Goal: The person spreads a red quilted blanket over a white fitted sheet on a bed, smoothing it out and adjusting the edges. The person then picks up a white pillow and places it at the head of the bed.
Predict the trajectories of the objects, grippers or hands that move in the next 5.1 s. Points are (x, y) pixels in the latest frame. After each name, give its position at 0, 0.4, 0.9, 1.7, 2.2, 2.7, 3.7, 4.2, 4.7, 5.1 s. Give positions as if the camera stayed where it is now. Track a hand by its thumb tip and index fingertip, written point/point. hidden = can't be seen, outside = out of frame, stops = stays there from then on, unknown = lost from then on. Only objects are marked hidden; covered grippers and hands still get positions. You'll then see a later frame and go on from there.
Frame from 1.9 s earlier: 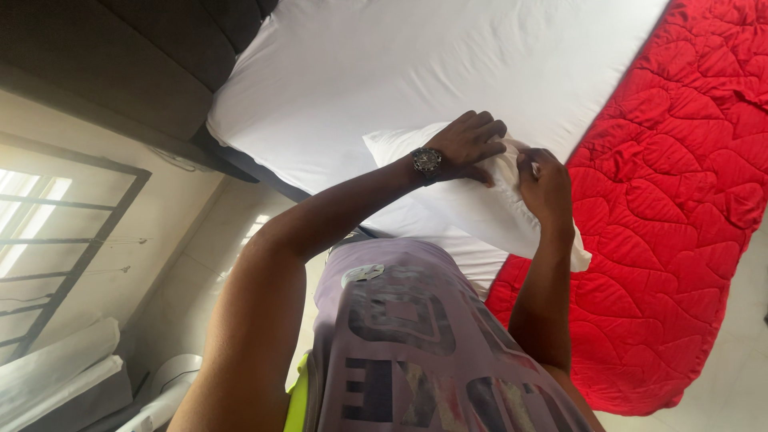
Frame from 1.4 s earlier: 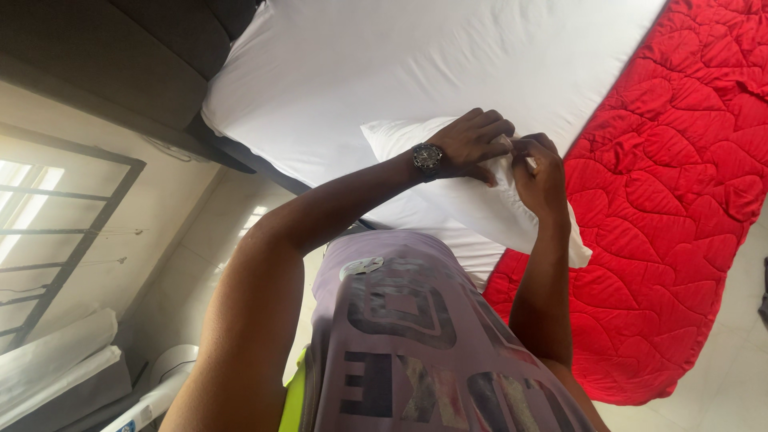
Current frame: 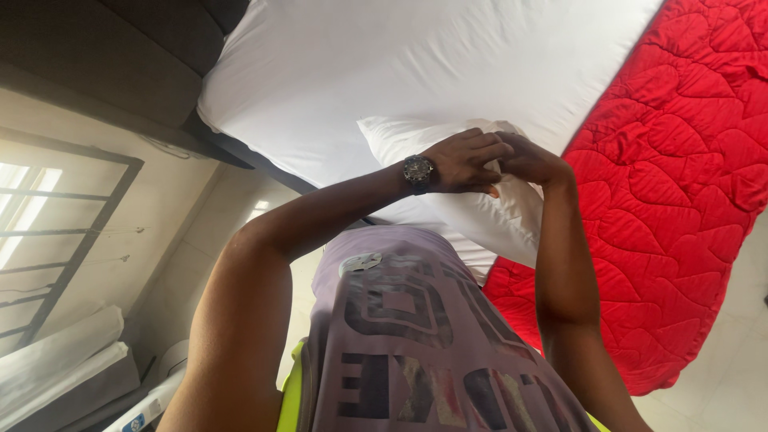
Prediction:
white pillow in pillowcase: (466, 197) (464, 194) (461, 191) (453, 192) (456, 179) (462, 164) (456, 145) (457, 141) (455, 141) (464, 134)
left hand: (493, 200)/(496, 179) (482, 173)/(487, 157) (443, 147)/(439, 142) (429, 137)/(424, 133) (400, 102)/(399, 100) (395, 77)/(395, 77) (396, 82)/(371, 66) (381, 68)/(366, 69) (383, 70)/(360, 64) (367, 60)/(354, 57)
right hand: (490, 164)/(482, 147) (476, 156)/(469, 144) (454, 164)/(448, 145) (439, 155)/(436, 138) (480, 174)/(484, 161) (519, 199)/(528, 196) (537, 172)/(543, 169) (517, 197)/(545, 178) (544, 182)/(539, 190) (565, 161)/(561, 164)

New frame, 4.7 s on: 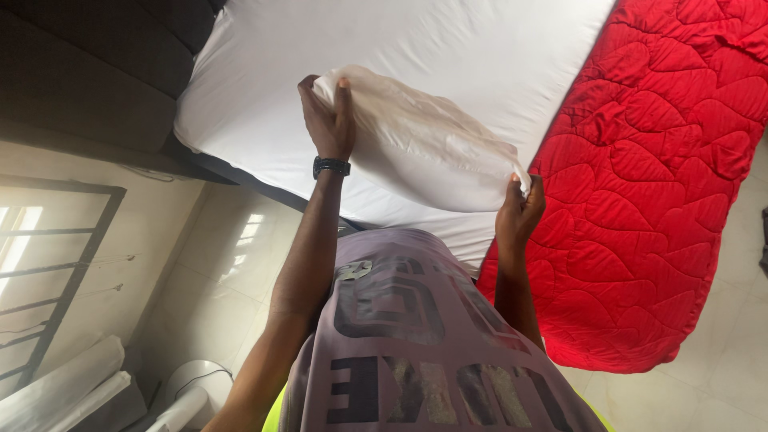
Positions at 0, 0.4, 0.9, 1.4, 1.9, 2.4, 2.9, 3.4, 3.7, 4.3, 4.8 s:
white pillow in pillowcase: (424, 144) (430, 137) (423, 143) (413, 150) (393, 161) (375, 182) (379, 193) (368, 213) (368, 215) (329, 204) (308, 188)
left hand: (343, 81)/(320, 76) (325, 73)/(313, 70) (333, 87)/(317, 87) (336, 124)/(301, 108) (342, 146)/(313, 115) (420, 150)/(421, 131) (431, 148)/(440, 145) (423, 163)/(433, 161) (416, 169)/(429, 166) (354, 144)/(372, 137) (297, 119)/(310, 104)
right hand: (516, 176)/(513, 184) (533, 154)/(529, 157) (530, 141)/(537, 135) (474, 181)/(504, 148) (458, 181)/(483, 159) (454, 198)/(462, 188) (446, 207)/(456, 197) (402, 195)/(408, 186) (402, 190)/(425, 183) (349, 188)/(373, 169) (332, 153)/(344, 144)

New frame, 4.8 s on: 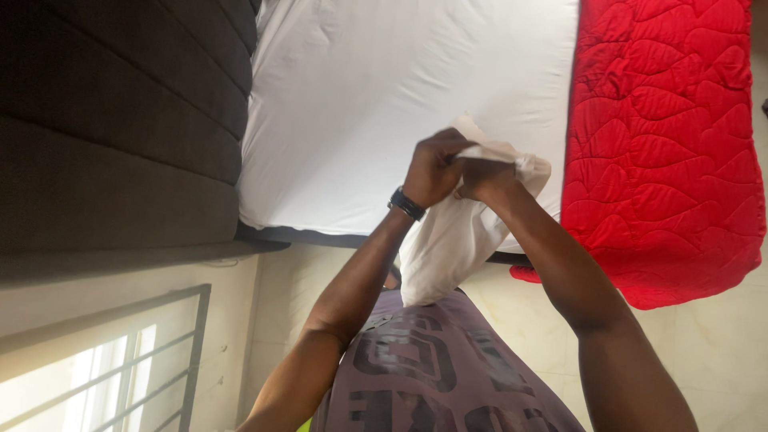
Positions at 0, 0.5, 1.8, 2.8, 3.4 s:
white pillow in pillowcase: (462, 216) (454, 191) (469, 146) (374, 134) (335, 151)
left hand: (463, 160)/(476, 144) (433, 121)/(437, 107) (400, 192)/(379, 196) (352, 102)/(347, 84) (311, 116)/(312, 105)
right hand: (456, 182)/(459, 171) (427, 260)/(411, 230) (434, 194)/(412, 179) (372, 127)/(377, 107) (338, 146)/(347, 123)

